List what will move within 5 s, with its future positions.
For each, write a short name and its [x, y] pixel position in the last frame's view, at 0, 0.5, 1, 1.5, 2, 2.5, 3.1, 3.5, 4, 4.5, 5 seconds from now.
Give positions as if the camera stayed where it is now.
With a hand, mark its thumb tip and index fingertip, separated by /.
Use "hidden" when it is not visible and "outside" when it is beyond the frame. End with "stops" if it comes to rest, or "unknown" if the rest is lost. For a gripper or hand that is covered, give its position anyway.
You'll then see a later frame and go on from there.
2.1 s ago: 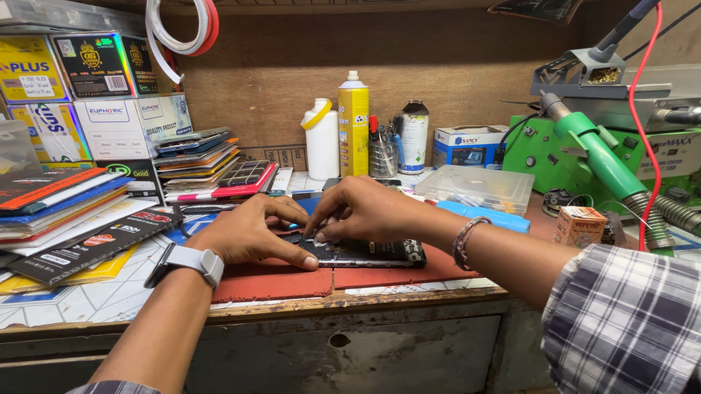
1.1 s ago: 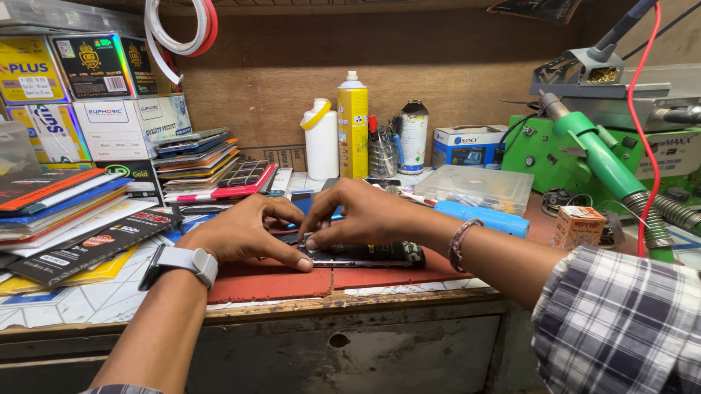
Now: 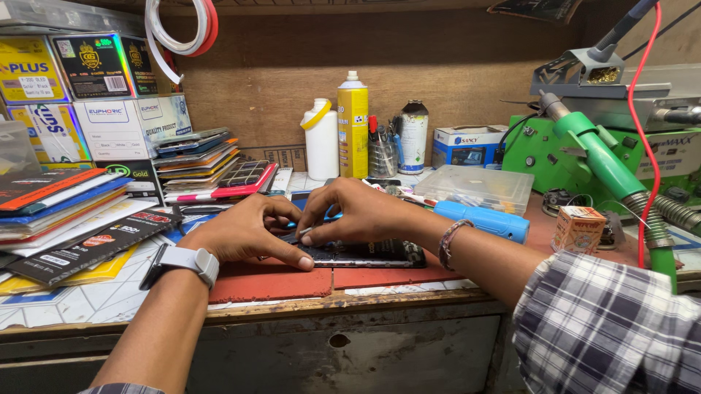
crumpled white cleaning wipe: [314, 239] [316, 236] [326, 249] [308, 242] [332, 247] [389, 248] [370, 248] [376, 223] [370, 245] [359, 233] [358, 246]
left hand: [303, 266]/[308, 239] [305, 267]/[306, 237] [301, 258]/[306, 235] [277, 203]/[301, 217] [281, 219]/[309, 226] [306, 269]/[317, 236] stops
right hand: [307, 245]/[301, 236] [323, 245]/[318, 236] [329, 251]/[309, 249] [319, 246]/[307, 241] [345, 245]/[339, 249] [398, 250]/[385, 253] [368, 248]/[356, 243] [381, 230]/[354, 224] [372, 246]/[356, 242] [361, 240]/[356, 222] [373, 248]/[358, 244]

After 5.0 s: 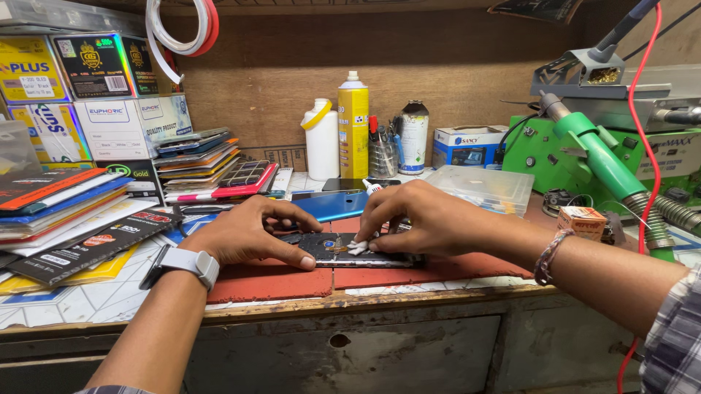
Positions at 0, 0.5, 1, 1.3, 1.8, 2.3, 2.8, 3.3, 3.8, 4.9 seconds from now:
crumpled white cleaning wipe: [358, 246] [364, 246] [359, 236] [344, 213] [330, 218] stops
blue phone back cover: [328, 206] [328, 206] [328, 206] [328, 206] [328, 206] [327, 202] [317, 175] [359, 172] [351, 165] [370, 175]
left hand: [308, 266]/[317, 235] [307, 266]/[316, 235] [306, 252]/[312, 232] [323, 227]/[333, 200] [326, 219]/[333, 209] [328, 218]/[327, 180] [319, 182]/[324, 160] [359, 159]/[348, 127] [325, 157]/[317, 141] [360, 184]/[360, 149]
right hand: [373, 248]/[359, 244] [375, 247]/[354, 249] [369, 233]/[357, 229] [355, 217]/[352, 195] [372, 205]/[372, 196] [373, 200]/[371, 192] [379, 170]/[384, 158] [393, 172]/[391, 154] [396, 163]/[395, 156] [409, 163]/[406, 166]

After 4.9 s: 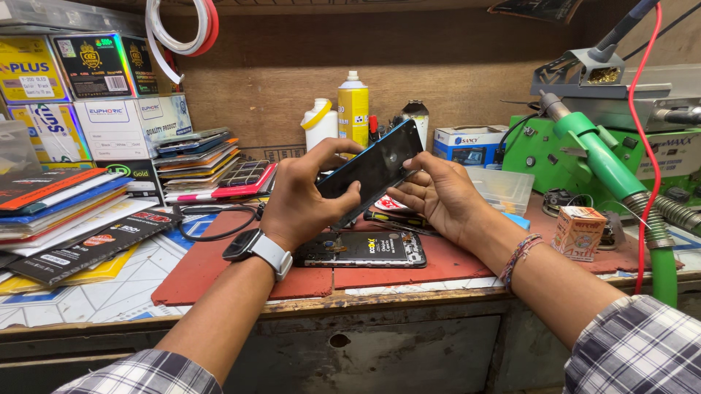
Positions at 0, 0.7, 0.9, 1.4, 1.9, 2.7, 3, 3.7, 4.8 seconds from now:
blue phone back cover: [367, 175] [364, 178] [353, 194] [354, 203] [361, 210] [363, 178] [355, 164] [346, 170] [334, 156]
left hand: [358, 185]/[358, 149] [354, 181]/[351, 147] [348, 164]/[348, 159] [341, 153]/[342, 157] [326, 146]/[332, 154] [336, 157]/[339, 146] [341, 165]/[339, 153] [318, 157]/[324, 159] [337, 166]/[333, 156]
right hand: [408, 163]/[405, 166] [399, 156]/[399, 163] [389, 164]/[385, 167] [382, 171]/[383, 175] [381, 174]/[382, 176] [382, 179]/[378, 179] [379, 187]/[370, 183] [406, 181]/[390, 149] [384, 186]/[379, 185]

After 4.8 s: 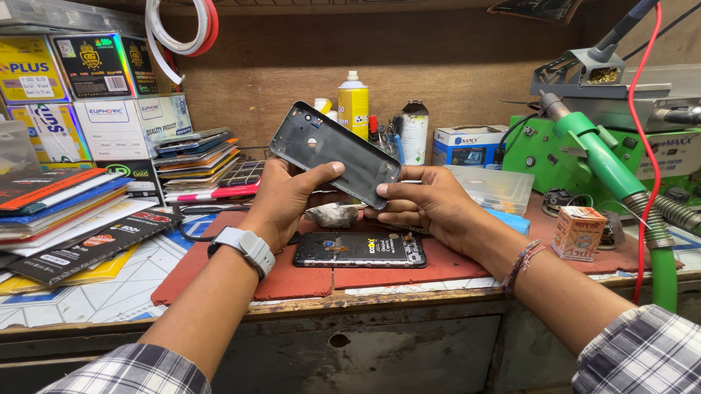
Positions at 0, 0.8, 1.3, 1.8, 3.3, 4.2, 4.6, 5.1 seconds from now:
blue phone back cover: [335, 155] [325, 160] [326, 160] [320, 160] [334, 220] stops
blue rotary glue remover tool: [501, 220] [501, 220] [501, 220] [501, 220] [472, 199] [369, 175] [372, 174] [409, 168]
left hand: [338, 166]/[334, 156] [353, 192]/[354, 192] [351, 193]/[354, 196] [352, 188]/[352, 189] [313, 175]/[313, 167] [366, 197]/[356, 162] [368, 194]/[351, 153] [339, 209]/[337, 186]
right hand: [386, 186]/[380, 185] [380, 193]/[381, 198] [378, 196]/[381, 201] [385, 188]/[381, 191] [444, 192]/[436, 164] [378, 150]/[365, 146] [375, 148]/[368, 148] [402, 138]/[393, 139]

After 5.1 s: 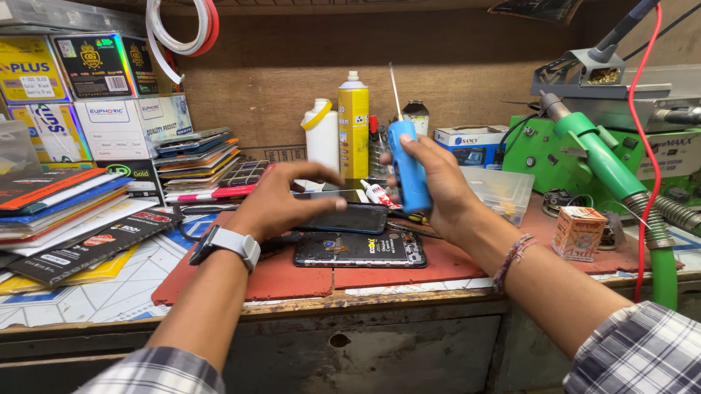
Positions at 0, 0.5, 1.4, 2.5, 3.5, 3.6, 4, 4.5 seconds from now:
blue phone back cover: [337, 219] [337, 212] [340, 170] [328, 158] [325, 184] stops
blue rotary glue remover tool: [410, 167] [414, 184] [422, 178] [409, 199] [427, 211] [426, 211] [425, 212] [432, 219]
left hand: [339, 208]/[338, 186] [327, 217]/[329, 191] [301, 150]/[312, 140] [317, 121]/[279, 108] [270, 134]/[335, 148] stops
right hand: [402, 137]/[393, 138] [397, 164]/[396, 165] [397, 168]/[407, 157] [382, 173]/[392, 183] [441, 201]/[400, 185] [440, 204]/[395, 179] [438, 208]/[399, 174] [422, 184]/[404, 186]

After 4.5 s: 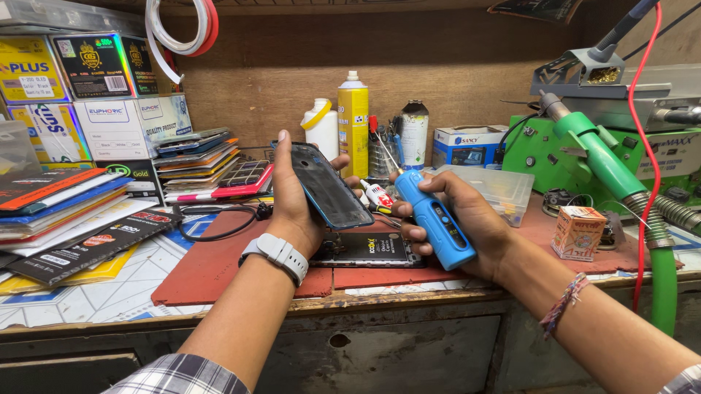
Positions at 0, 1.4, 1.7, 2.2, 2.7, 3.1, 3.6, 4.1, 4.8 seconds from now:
blue phone back cover: [325, 186] [303, 175] [311, 175] [312, 169] [316, 167] [319, 164] [324, 164] stops
blue rotary glue remover tool: [434, 219] [442, 239] [445, 239] [447, 225] [444, 224] [445, 225] [445, 226] [448, 229] [450, 235]
left hand: [275, 134]/[336, 151] [250, 133]/[308, 148] [271, 129]/[314, 143] [276, 122]/[321, 143] [287, 125]/[324, 137] [296, 124]/[336, 141] [306, 123]/[342, 146] [312, 124]/[344, 146] [313, 125]/[343, 143]
right hand: [424, 183]/[405, 186] [417, 216]/[395, 210] [415, 214]/[404, 218] [423, 234]/[411, 196] [421, 235]/[409, 196] [424, 239]/[410, 199] [424, 240]/[407, 198] [424, 243]/[410, 203] [425, 251]/[409, 211]

